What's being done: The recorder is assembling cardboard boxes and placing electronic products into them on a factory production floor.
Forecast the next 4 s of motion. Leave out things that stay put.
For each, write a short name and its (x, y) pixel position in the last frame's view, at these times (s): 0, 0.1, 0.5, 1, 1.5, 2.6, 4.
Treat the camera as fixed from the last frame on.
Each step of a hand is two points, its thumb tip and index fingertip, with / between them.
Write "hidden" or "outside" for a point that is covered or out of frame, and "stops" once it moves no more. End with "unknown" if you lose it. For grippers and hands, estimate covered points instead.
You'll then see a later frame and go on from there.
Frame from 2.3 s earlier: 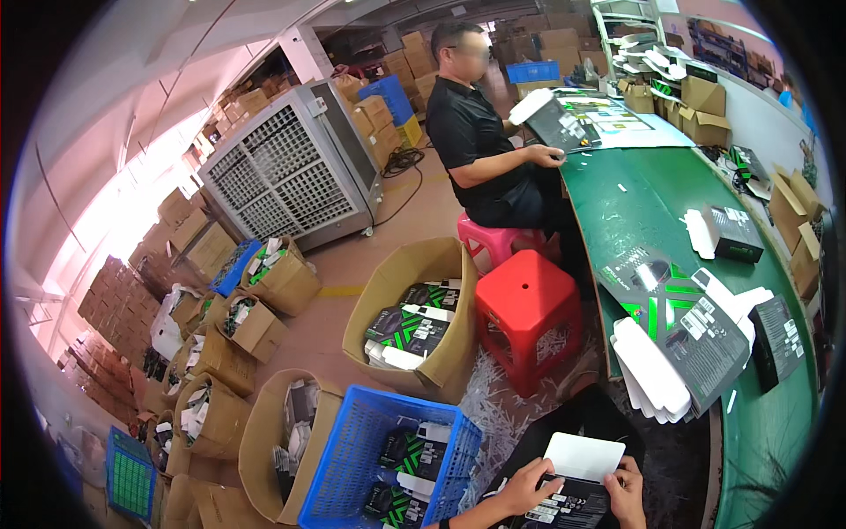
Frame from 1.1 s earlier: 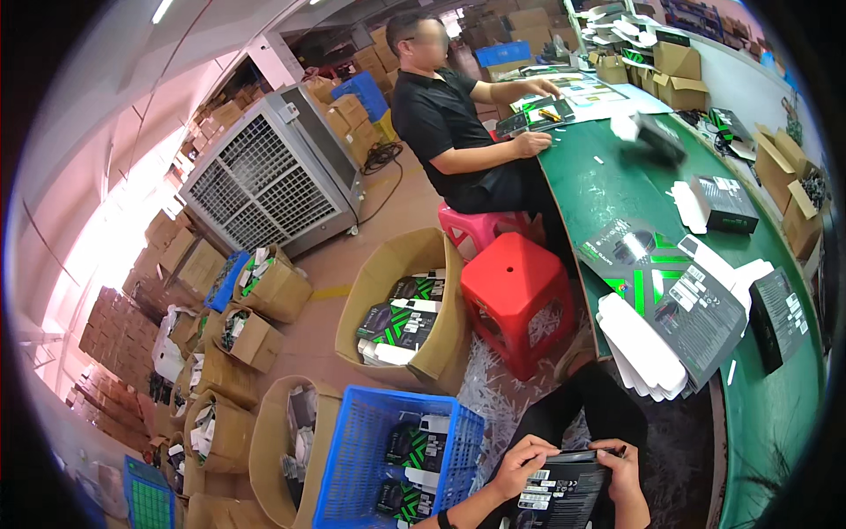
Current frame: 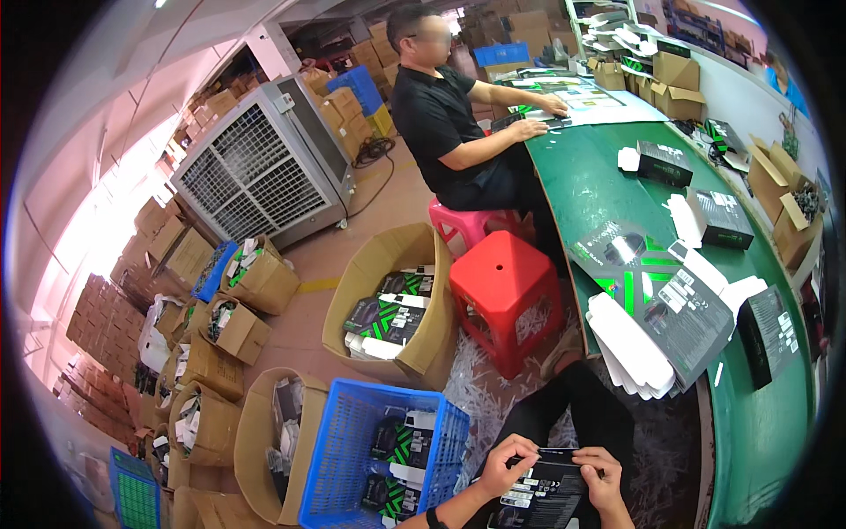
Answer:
black and green mouse box: (542, 492) (543, 492) (541, 486) (685, 504) hidden hidden hidden
flat black and green mouse box: (654, 291) (654, 291) (654, 291) (654, 291) (654, 291) (654, 291) (509, 474)
left hand: (535, 458)/(533, 457) (535, 457)/(534, 456) (526, 457)/(521, 449) (530, 464)/(537, 445) (557, 475)/(558, 469) (563, 502)/(567, 497) (532, 445)/(518, 416)
right hand: (583, 465)/(575, 460) (579, 468)/(576, 461) (572, 468)/(581, 446) (710, 510)/(744, 462) (739, 445)/(753, 440) (714, 355)/(730, 341) (574, 461)/(591, 452)

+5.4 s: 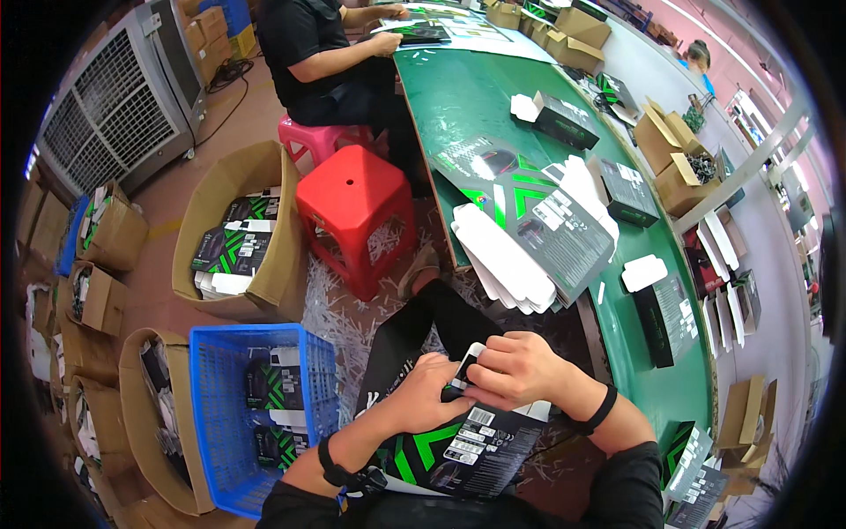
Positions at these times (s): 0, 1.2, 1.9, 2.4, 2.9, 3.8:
flat black and green mouse box: (456, 439) (385, 409) (400, 399) (337, 365) (360, 388) (371, 378)
left hand: (469, 402)/(465, 381) (421, 384)/(423, 391) (383, 368)/(380, 371) (406, 369)/(402, 369) (420, 388)/(415, 390) (377, 370)/(374, 376)
right hand: (474, 384)/(480, 373) (472, 323)/(489, 317) (473, 344)/(504, 342) (473, 358)/(490, 354) (458, 317)/(472, 311) (459, 334)/(485, 322)

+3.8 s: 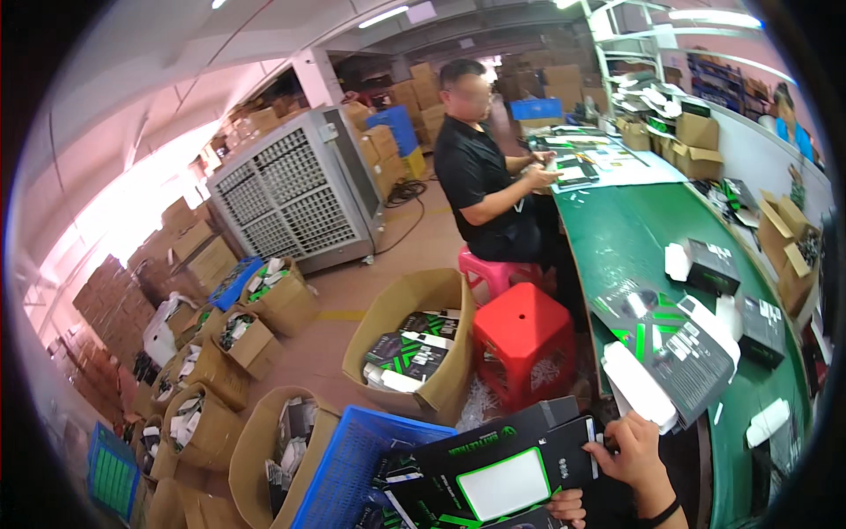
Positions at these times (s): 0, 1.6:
flat black and green mouse box: (502, 479) (555, 478)
left hand: (511, 470)/(507, 475) (539, 466)/(523, 439)
right hand: (587, 447)/(609, 438) (579, 494)/(600, 484)

